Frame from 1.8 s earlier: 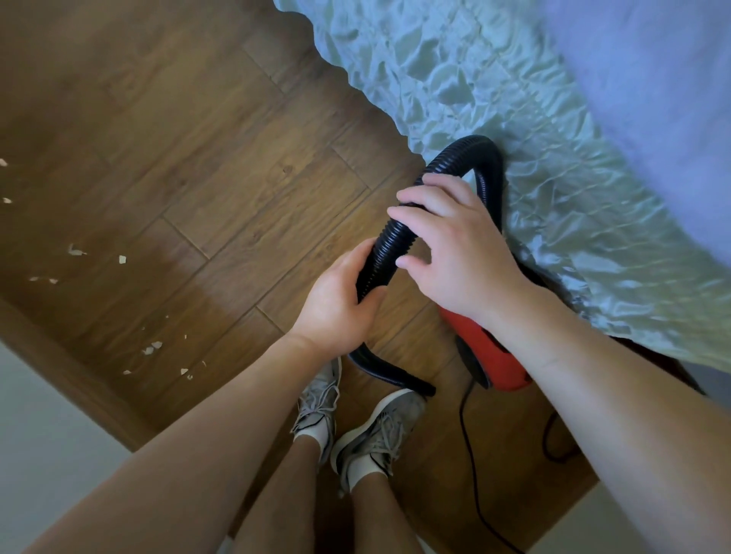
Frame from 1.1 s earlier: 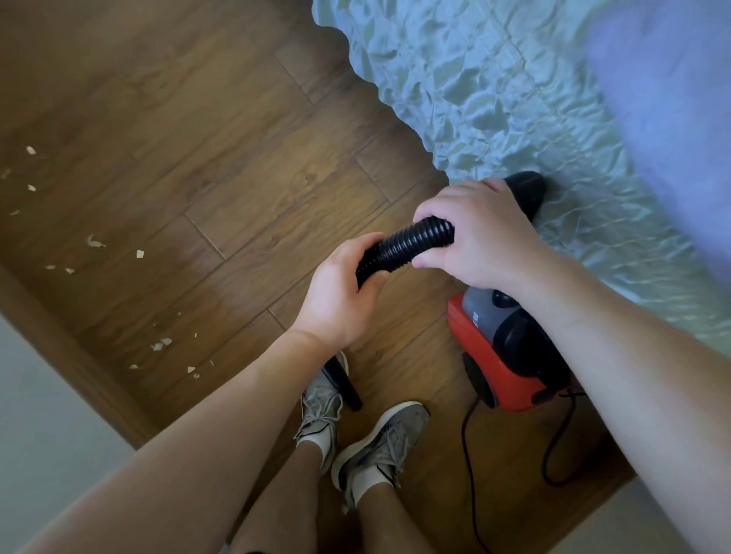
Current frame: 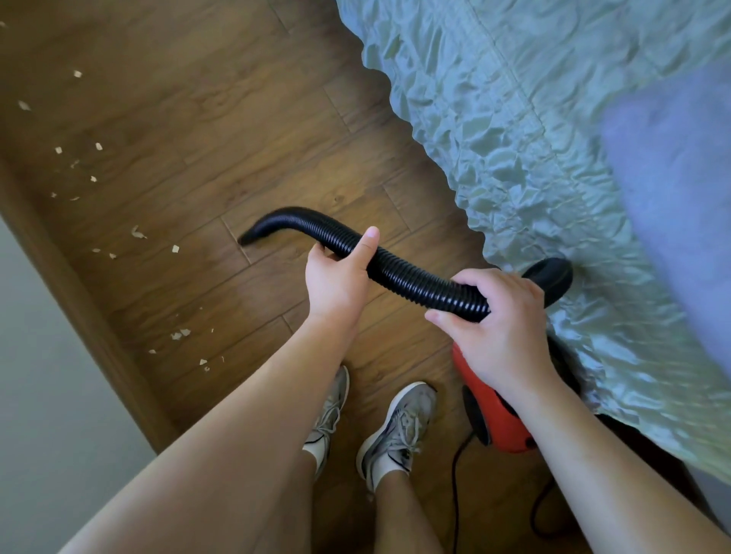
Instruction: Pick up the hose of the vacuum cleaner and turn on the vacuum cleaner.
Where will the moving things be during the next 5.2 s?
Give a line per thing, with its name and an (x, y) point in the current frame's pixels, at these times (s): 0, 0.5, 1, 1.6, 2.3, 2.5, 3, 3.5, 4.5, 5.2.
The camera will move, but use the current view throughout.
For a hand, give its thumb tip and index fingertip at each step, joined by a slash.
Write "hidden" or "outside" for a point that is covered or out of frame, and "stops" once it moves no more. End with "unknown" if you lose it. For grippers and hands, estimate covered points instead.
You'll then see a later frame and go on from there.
black ribbed vacuum hose with nozzle: (411, 282) (376, 317) (344, 328) (329, 321) (363, 376) (378, 399) (435, 469) (472, 487) (472, 475) (466, 471)
left hand: (374, 230)/(357, 240) (326, 233)/(323, 239) (284, 239)/(280, 238) (294, 251)/(285, 247) (330, 279)/(299, 251) (358, 297)/(324, 260) (438, 389)/(424, 338) (471, 423)/(466, 375) (464, 438)/(462, 392) (454, 438)/(452, 394)
right hand: (423, 313)/(447, 290) (412, 360)/(428, 331) (377, 365)/(383, 320) (318, 340)/(323, 301) (360, 404)/(371, 356) (377, 417)/(392, 366) (490, 432)/(517, 397) (564, 468)/(592, 449) (533, 444)/(556, 423) (536, 439)/(561, 413)

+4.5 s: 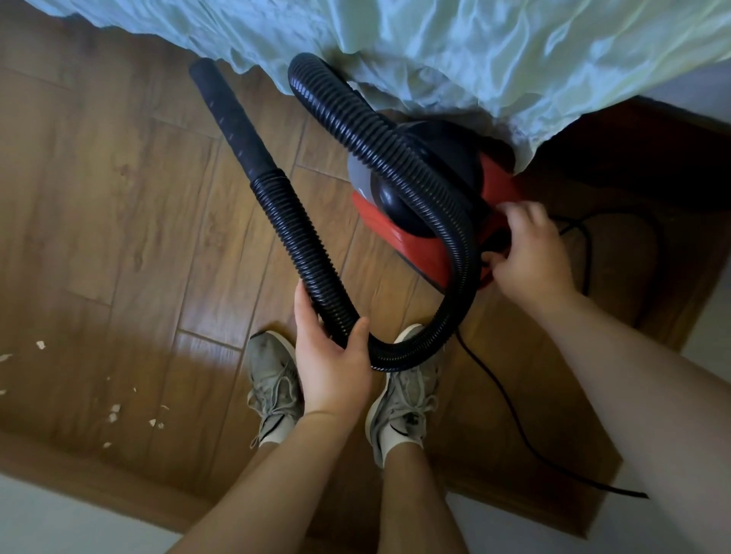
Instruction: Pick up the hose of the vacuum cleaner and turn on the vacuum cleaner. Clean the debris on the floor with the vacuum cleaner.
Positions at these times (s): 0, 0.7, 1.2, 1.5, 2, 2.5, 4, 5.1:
black ribbed vacuum hose with nozzle: (394, 355) (390, 354) (366, 360) (340, 381) (242, 409) (89, 385) (92, 407) (173, 432)
left hand: (362, 318)/(308, 268) (356, 326)/(306, 279) (331, 321)/(273, 269) (296, 333)/(230, 281) (207, 347)/(126, 298) (124, 368)/(20, 332) (74, 407)/(72, 403) (141, 448)/(153, 436)
right hand: (487, 258)/(498, 211) (489, 250)/(497, 195) (472, 244)/(491, 193) (454, 233)/(475, 176) (218, 229)/(233, 168) outside (46, 420)/(48, 390) (133, 453)/(138, 429)

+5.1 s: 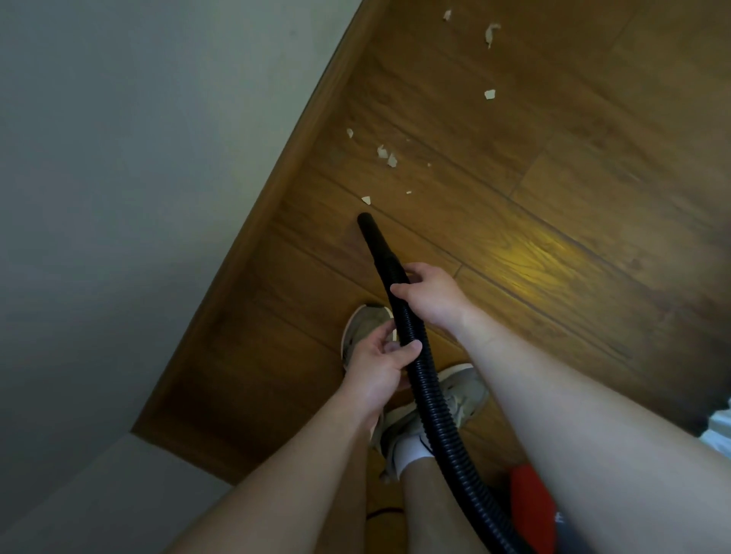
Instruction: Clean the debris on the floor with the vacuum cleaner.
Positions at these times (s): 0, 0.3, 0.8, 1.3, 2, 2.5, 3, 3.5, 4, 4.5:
black ribbed vacuum hose with nozzle: (420, 366) (428, 352) (462, 337) (476, 298) (462, 281) (429, 269) (477, 244) (527, 245) (551, 209) (548, 159)
left hand: (419, 343)/(408, 316) (427, 324)/(413, 298) (469, 307)/(454, 282) (484, 264)/(460, 241) (465, 254)/(445, 232) (429, 228)/(413, 210) (489, 207)/(477, 183) (548, 208)/(525, 187) (572, 168)/(543, 149) (560, 123)/(534, 104)
right hand: (392, 283)/(401, 263) (402, 266)/(414, 246) (447, 247)/(455, 229) (459, 208)/(461, 191) (432, 204)/(429, 190) (395, 179)/(399, 167) (465, 157)/(470, 143) (523, 157)/(529, 145) (547, 115)/(549, 107) (534, 64)/(539, 62)

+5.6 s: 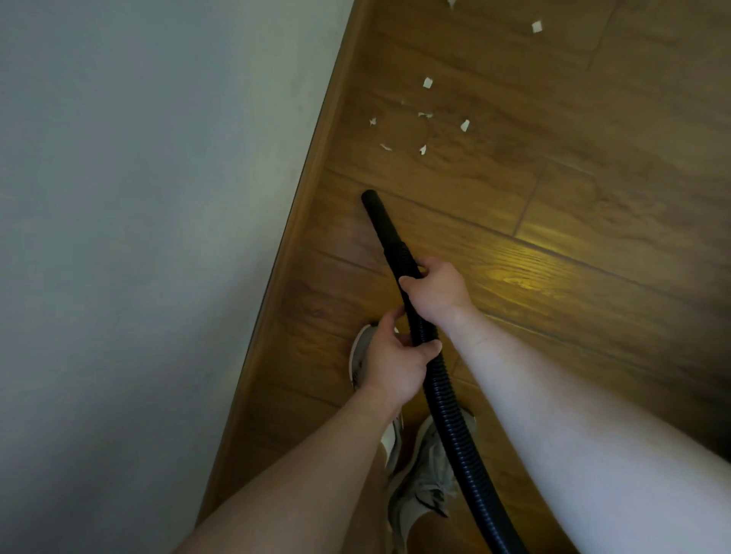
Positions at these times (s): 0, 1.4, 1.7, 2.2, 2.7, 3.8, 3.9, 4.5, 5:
black ribbed vacuum hose with nozzle: (435, 371) (472, 291) (470, 271) (497, 286) (527, 299) (498, 223) (508, 213) (538, 160) (581, 169)
left hand: (439, 341)/(416, 309) (477, 258)/(437, 233) (479, 234)/(439, 208) (512, 251)/(472, 221) (549, 267)/(509, 235) (509, 186)/(474, 159) (517, 179)/(482, 153) (552, 118)/(511, 94) (604, 132)/(569, 105)
right hand: (405, 272)/(409, 257) (422, 201)/(421, 200) (427, 177)/(427, 181) (464, 189)/(463, 192) (504, 197)/(502, 203) (468, 125)/(465, 135) (478, 117)/(474, 127) (506, 56)/(500, 72) (567, 73)/(556, 88)

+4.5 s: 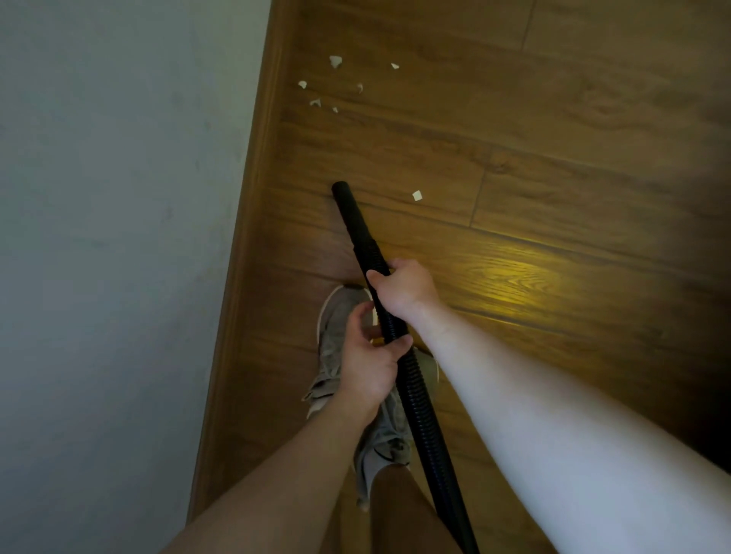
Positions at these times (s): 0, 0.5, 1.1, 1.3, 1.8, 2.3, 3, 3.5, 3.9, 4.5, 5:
black ribbed vacuum hose with nozzle: (407, 368) (442, 381) (448, 357) (438, 335) (445, 263) (426, 242) (405, 215) (434, 201) (461, 199) (511, 163) (563, 63)
left hand: (411, 334)/(379, 300) (453, 354)/(428, 315) (460, 324)/(440, 286) (449, 304)/(429, 266) (451, 225)/(423, 197) (425, 203)/(393, 184) (400, 172)/(372, 154) (439, 160)/(416, 129) (474, 153)/(454, 121) (528, 122)/(504, 90) (588, 11)/outside
right hand: (371, 266)/(374, 268) (426, 279)/(424, 283) (438, 250)/(437, 254) (424, 233)/(426, 239) (413, 167)/(415, 184) (377, 153)/(384, 169) (356, 119)/(363, 135) (405, 107)/(405, 125) (449, 101)/(444, 122) (496, 64)/(491, 87) outside/(529, 2)

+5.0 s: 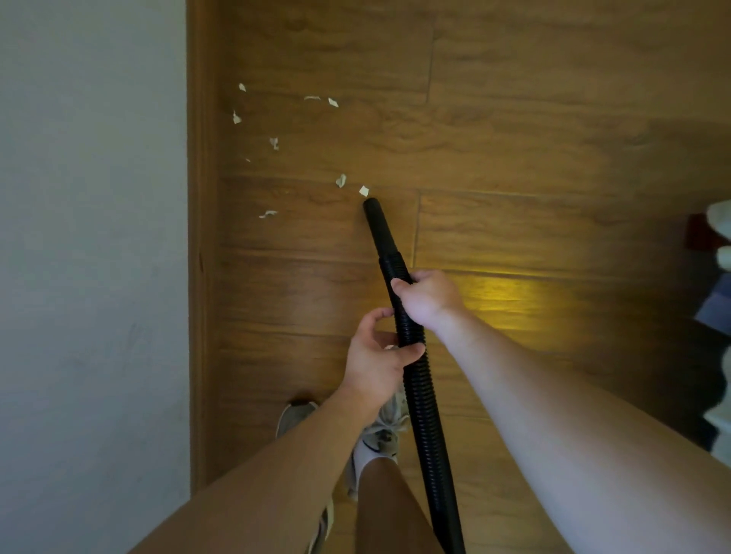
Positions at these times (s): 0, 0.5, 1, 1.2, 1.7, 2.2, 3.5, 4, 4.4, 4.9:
black ribbed vacuum hose with nozzle: (416, 375) (418, 330) (399, 276) (395, 246) (390, 215) (356, 208) (365, 224) (389, 262) (368, 288) (380, 310)
left hand: (424, 346)/(400, 311) (421, 299)/(394, 268) (402, 244)/(376, 215) (397, 208)/(371, 184) (386, 178)/(357, 160) (345, 175)/(320, 163) (346, 181)/(322, 168) (363, 214)/(344, 206) (336, 239)/(313, 229) (349, 265)/(327, 253)
right hand: (394, 276)/(394, 285) (380, 237)/(386, 250) (369, 183)/(372, 196) (363, 156)/(368, 174) (341, 129)/(352, 150) (296, 125)/(308, 139) (303, 138)/(313, 153) (323, 181)/(335, 194) (296, 203)/(308, 212) (312, 230)/(326, 236)

